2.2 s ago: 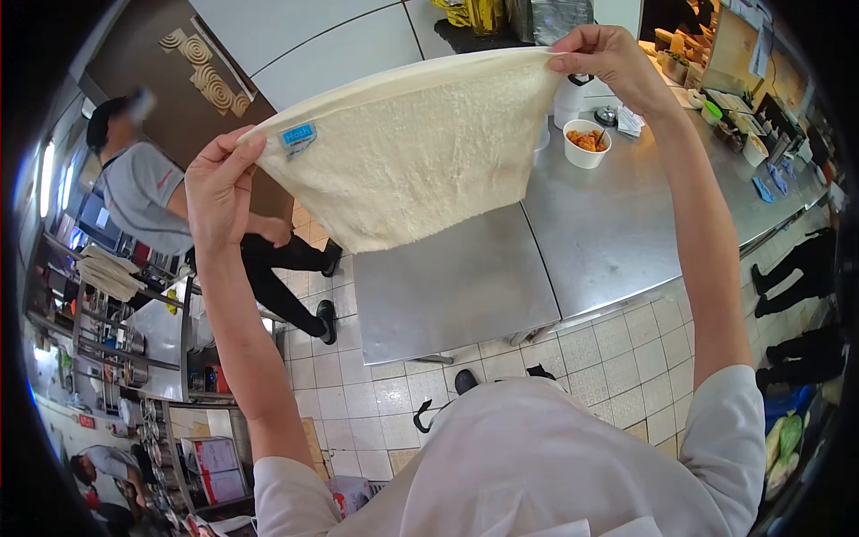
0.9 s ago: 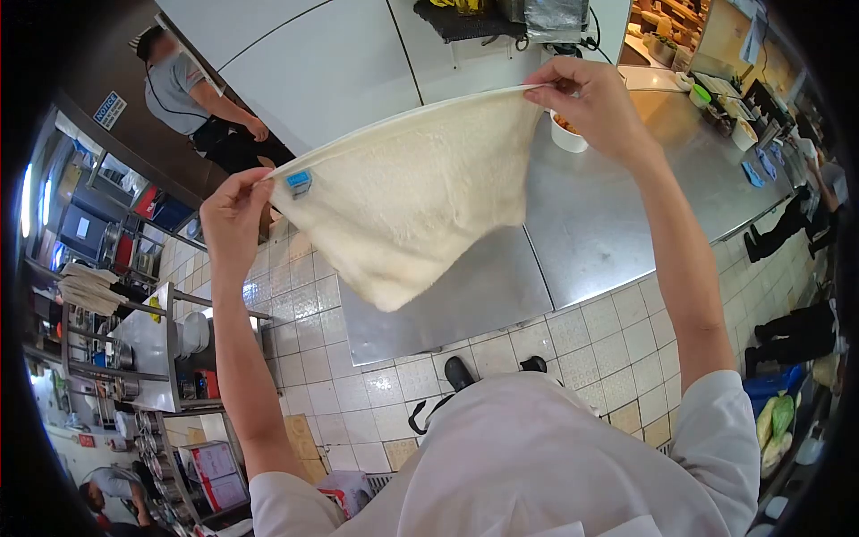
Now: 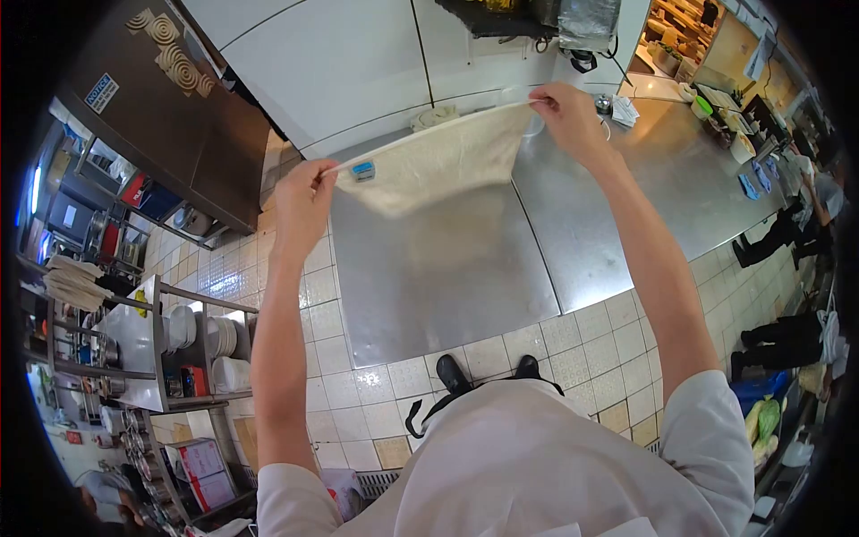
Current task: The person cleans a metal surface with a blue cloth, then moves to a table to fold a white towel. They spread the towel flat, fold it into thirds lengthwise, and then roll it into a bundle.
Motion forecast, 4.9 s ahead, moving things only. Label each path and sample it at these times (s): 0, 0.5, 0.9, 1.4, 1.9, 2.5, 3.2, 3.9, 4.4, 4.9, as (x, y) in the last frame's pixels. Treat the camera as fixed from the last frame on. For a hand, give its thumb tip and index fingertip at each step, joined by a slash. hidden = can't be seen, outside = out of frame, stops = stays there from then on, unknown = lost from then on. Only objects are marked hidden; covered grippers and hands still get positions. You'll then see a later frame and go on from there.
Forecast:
white towel: (432, 154) (456, 246) (460, 251) (456, 256) (455, 256) (453, 253) (449, 239) stops
left hand: (333, 172)/(334, 164) (404, 328)/(407, 323) (394, 271)/(389, 272) (381, 220)/(379, 227) (376, 221)/(375, 226) (373, 214)/(368, 217) (411, 308)/(406, 295) (410, 316)/(411, 308) (410, 310)/(410, 306) (406, 302)/(405, 298)
right hand: (533, 103)/(532, 97) (539, 286)/(539, 282) (527, 268)/(529, 259) (485, 186)/(487, 179) (486, 183)/(489, 184) (487, 176)/(491, 177) (523, 258)/(523, 242) (534, 280)/(532, 274) (535, 280)/(533, 272) (493, 294)/(488, 273)

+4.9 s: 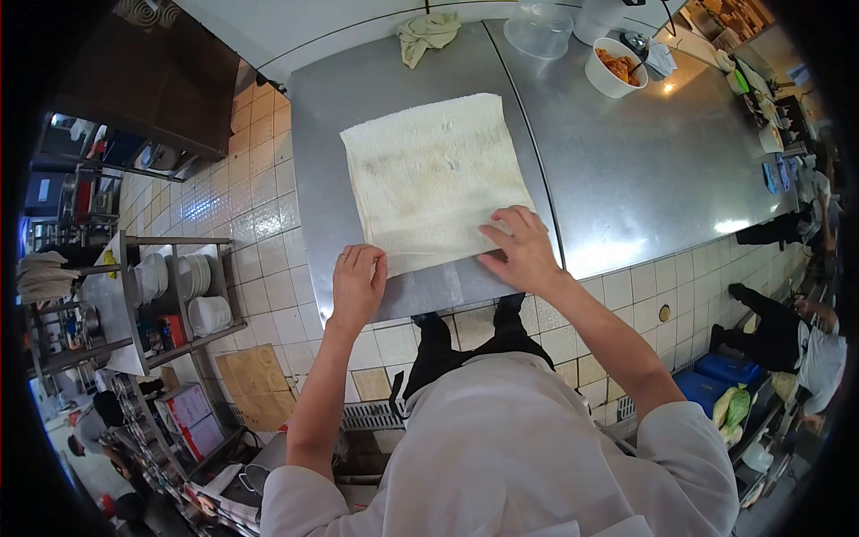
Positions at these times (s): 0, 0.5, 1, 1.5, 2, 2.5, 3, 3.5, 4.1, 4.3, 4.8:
left hand: (381, 256)/(379, 252) (382, 249)/(377, 240) (382, 267)/(378, 264) (360, 179)/(361, 184) (360, 173)/(358, 177) (360, 176)/(357, 178) (360, 176)/(356, 177) (364, 179)/(353, 173) (375, 210)/(364, 191) (379, 222)/(377, 207) (363, 178)/(362, 173)
right hand: (488, 251)/(485, 227) (515, 237)/(510, 225) (530, 231)/(527, 223) (507, 145)/(510, 144) (504, 138)/(508, 136) (509, 136)/(514, 127) (508, 134)/(513, 124) (504, 135)/(516, 125) (513, 187)/(511, 170) (522, 190)/(511, 168) (512, 148)/(509, 143)

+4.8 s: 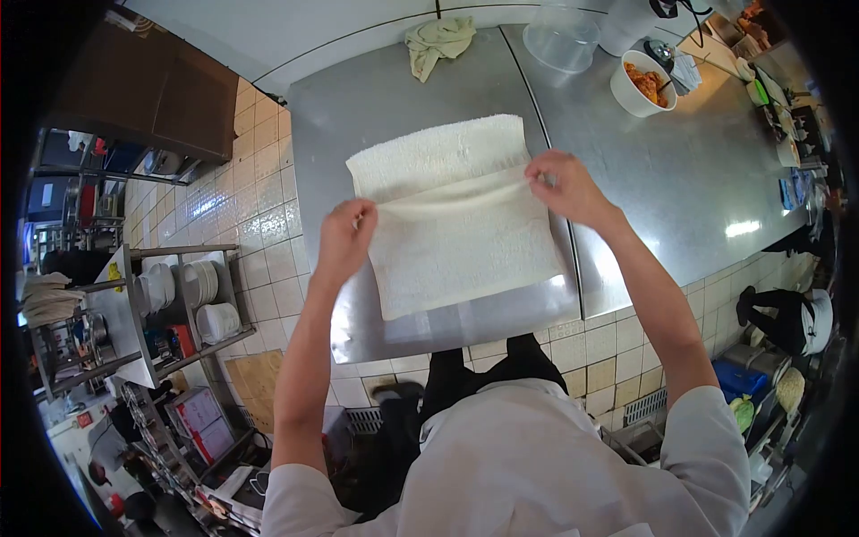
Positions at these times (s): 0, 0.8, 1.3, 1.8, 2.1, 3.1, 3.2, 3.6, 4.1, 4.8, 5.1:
white towel: (452, 212) (454, 216) (454, 217) (453, 217) (454, 217) (454, 217) (454, 217) (453, 217) (456, 215) (450, 178) (431, 137)
left hand: (372, 211)/(372, 205) (358, 162)/(356, 162) (354, 156)/(350, 151) (363, 159)/(349, 145) (371, 175)/(359, 156) (379, 197)/(378, 185) (378, 194)/(377, 184) (379, 195)/(378, 184) (364, 162)/(361, 158) (266, 119)/(281, 117) (238, 60)/(254, 64)
right hand: (534, 181)/(531, 174) (518, 119)/(517, 113) (515, 118)/(515, 107) (511, 123)/(516, 106) (517, 125)/(519, 109) (527, 164)/(519, 150) (527, 162)/(520, 150) (528, 162)/(520, 150) (520, 131)/(517, 122) (572, 56)/(562, 55) outside

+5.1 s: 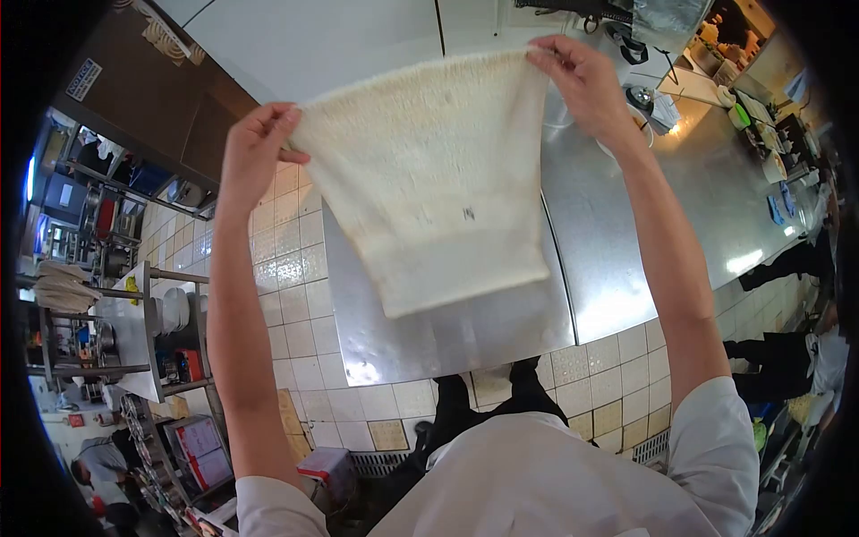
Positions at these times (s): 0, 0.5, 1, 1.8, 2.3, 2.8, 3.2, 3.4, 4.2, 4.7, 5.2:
white towel: (440, 181) (438, 202) (454, 257) (458, 266) (457, 263) (458, 262) (459, 262) (456, 261) (460, 277) stops
left hand: (297, 109)/(306, 113) (354, 293)/(356, 275) (416, 361)/(417, 351) (412, 243)/(409, 225) (437, 233)/(410, 193) (415, 209)/(404, 181) (383, 192)/(381, 174) (377, 189)/(375, 181) (377, 251)/(383, 245) (376, 253)/(382, 246) (382, 244)/(385, 236)
right hand: (533, 56)/(532, 49) (578, 228)/(571, 217) (550, 319)/(546, 311) (503, 208)/(499, 194) (468, 195)/(485, 163) (473, 170)/(483, 145) (495, 160)/(492, 140) (498, 162)/(498, 156) (526, 210)/(522, 209) (528, 218)/(521, 217) (520, 210)/(515, 203)

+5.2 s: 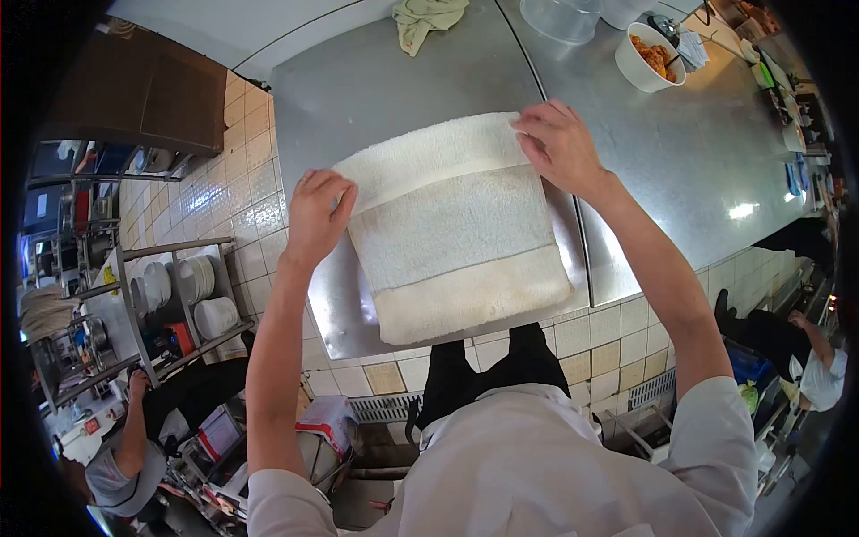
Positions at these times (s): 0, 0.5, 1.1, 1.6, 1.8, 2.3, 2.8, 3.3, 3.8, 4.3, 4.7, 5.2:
white towel: (452, 226) (454, 227) (453, 227) (453, 229) (453, 229) (453, 235) (461, 256) stops
left hand: (350, 190)/(353, 179) (424, 184)/(424, 174) (422, 192)/(424, 185) (418, 183)/(390, 144) (411, 180)/(388, 143) (344, 179)/(345, 167) (369, 278)/(371, 272) (368, 288)/(374, 278) (364, 291)/(377, 277) (365, 294)/(376, 278) (368, 289)/(372, 279) (367, 291)/(371, 284)
right hand: (527, 140)/(520, 132) (485, 171)/(485, 162) (487, 174)/(493, 173) (473, 156)/(482, 110) (476, 155)/(485, 109) (514, 125)/(510, 116) (559, 219)/(556, 219) (560, 233)/(556, 233) stops

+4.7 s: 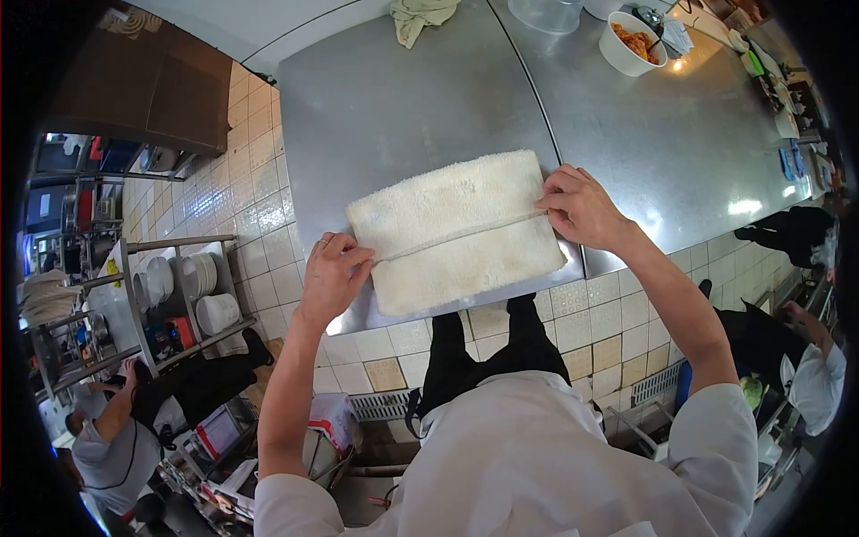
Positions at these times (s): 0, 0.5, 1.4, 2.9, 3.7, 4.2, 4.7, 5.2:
white towel: (455, 231) (455, 231) (461, 241) (469, 260) (466, 266) (470, 315) (473, 287) (465, 281)
left hand: (366, 261)/(369, 251) (364, 264)/(368, 256) (362, 234)/(358, 223) (465, 276)/(441, 234) (384, 288)/(380, 266) (363, 336)/(361, 336) (371, 300)/(374, 287) (367, 278)/(383, 286)
right hand: (559, 209)/(544, 204) (554, 207)/(542, 205) (544, 184)/(541, 174) (477, 272)/(499, 215) (549, 245)/(544, 222) (574, 311)/(583, 313) (571, 253)/(566, 238) (547, 223)/(553, 232)

